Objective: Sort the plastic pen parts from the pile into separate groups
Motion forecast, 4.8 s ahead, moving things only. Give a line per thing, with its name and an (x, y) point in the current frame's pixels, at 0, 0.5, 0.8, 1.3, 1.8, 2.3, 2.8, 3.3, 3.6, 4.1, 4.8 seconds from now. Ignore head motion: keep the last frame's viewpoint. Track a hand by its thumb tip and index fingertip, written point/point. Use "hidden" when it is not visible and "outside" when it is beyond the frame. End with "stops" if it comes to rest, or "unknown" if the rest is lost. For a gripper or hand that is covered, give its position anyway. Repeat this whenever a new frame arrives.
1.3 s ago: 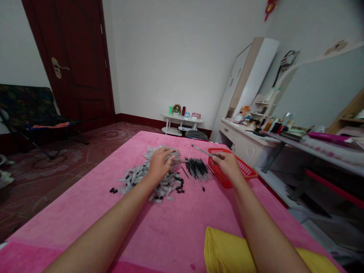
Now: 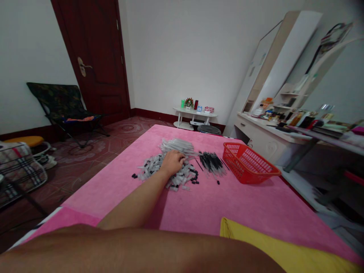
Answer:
translucent grey pen: hidden hidden hidden (187, 159) (185, 156) (185, 152) (182, 149) (179, 150) stops
left hand: (185, 160)/(185, 159) (185, 160)/(185, 159) (186, 160)/(186, 159) (184, 160)/(186, 160) (182, 153)/(185, 152) (180, 149)/(180, 156) (182, 145)/(182, 148) (179, 147)/(179, 148) (180, 147)/(180, 148) (180, 148)/(181, 149) (178, 147)/(178, 148)

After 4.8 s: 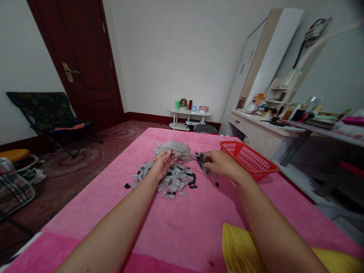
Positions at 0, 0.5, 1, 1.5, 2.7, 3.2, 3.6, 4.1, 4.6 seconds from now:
translucent grey pen: (173, 155) (175, 156) (179, 157) (161, 147) (181, 157) stops
thin black ink refill: (197, 156) (192, 156) (187, 158) hidden hidden hidden hidden hidden hidden
left hand: (172, 151)/(172, 152) (173, 152)/(173, 152) (176, 154)/(176, 153) (160, 150)/(159, 148) (177, 156)/(176, 154) (178, 157)/(178, 155) stops
right hand: (208, 165)/(205, 165) (204, 162)/(199, 162) (193, 159)/(191, 157) (196, 178)/(193, 178) (188, 160)/(189, 158) (190, 161)/(189, 159) (189, 161)/(189, 159) (189, 159)/(190, 163) (188, 159)/(189, 164)

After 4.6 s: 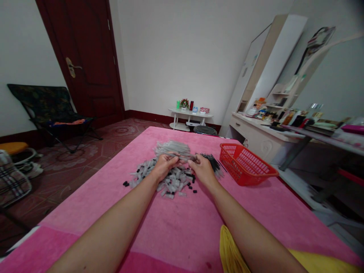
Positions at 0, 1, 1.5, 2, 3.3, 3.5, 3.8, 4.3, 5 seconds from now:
translucent grey pen: (183, 158) (183, 158) (183, 159) (170, 148) (192, 159) (191, 159) (191, 159) (193, 162) (231, 152)
left hand: (179, 159)/(179, 156) (179, 159)/(179, 157) (179, 160)/(179, 157) (172, 150)/(176, 149) (185, 162)/(187, 166) (186, 163)/(187, 167) (184, 163)/(188, 163) (191, 166)/(195, 161) (182, 166)/(186, 164)
right hand: (189, 159)/(190, 164) (188, 158)/(188, 166) (188, 158)/(188, 168) (183, 189)/(179, 184) (203, 157)/(199, 154) (201, 158)/(197, 158) (200, 159)/(198, 161) (200, 165)/(198, 167) (226, 152)/(224, 151)

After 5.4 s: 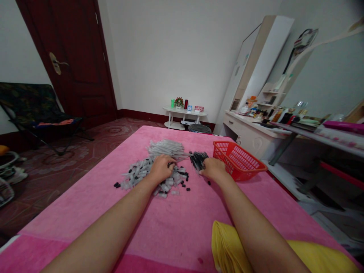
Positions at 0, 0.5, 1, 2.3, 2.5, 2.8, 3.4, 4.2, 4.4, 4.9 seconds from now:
translucent grey pen: hidden hidden (177, 161) (154, 148) (159, 152) (170, 155) (179, 158) stops
left hand: (174, 165)/(177, 164) (172, 169)/(178, 165) (175, 165)/(179, 162) (157, 149)/(160, 146) (162, 151)/(165, 148) (170, 156)/(173, 154) (175, 162)/(179, 159) (176, 163)/(180, 161) stops
right hand: (201, 172)/(205, 168) (209, 171)/(209, 169) (208, 169)/(204, 168) (189, 170)/(187, 169) (190, 180)/(184, 179) (186, 172)/(182, 170) (185, 162)/(186, 159) (185, 163)/(183, 161) (185, 162)/(183, 161) (184, 159)/(185, 169)

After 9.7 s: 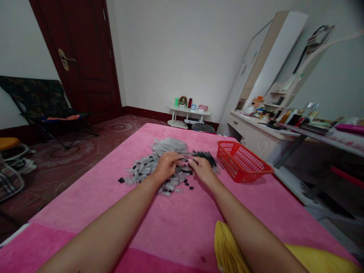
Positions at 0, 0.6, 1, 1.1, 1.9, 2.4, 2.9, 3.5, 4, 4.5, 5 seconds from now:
translucent grey pen: (184, 158) (163, 145) (166, 148) (167, 149) (178, 153) (185, 158) (226, 140) hidden hidden hidden hidden
thin black ink refill: hidden hidden hidden hidden hidden hidden (195, 171) (195, 171) (195, 171) (192, 169) (190, 162)
left hand: (180, 161)/(186, 159) (166, 145)/(163, 145) (165, 145)/(164, 146) (166, 145)/(164, 146) (173, 147)/(169, 148) (177, 150)/(171, 149) (175, 150)/(175, 151) (175, 166)/(181, 163) (175, 160)/(180, 157) (173, 159)/(179, 152) (173, 162)/(182, 156)
right hand: (188, 161)/(188, 168) (191, 169)/(188, 167) (193, 160)/(190, 159) (193, 159)/(190, 157) (194, 159)/(190, 157) (190, 161)/(191, 164) (228, 145)/(228, 147) (200, 163)/(198, 162) (201, 168)/(199, 165) (195, 170)/(195, 168) (196, 165)/(194, 165)

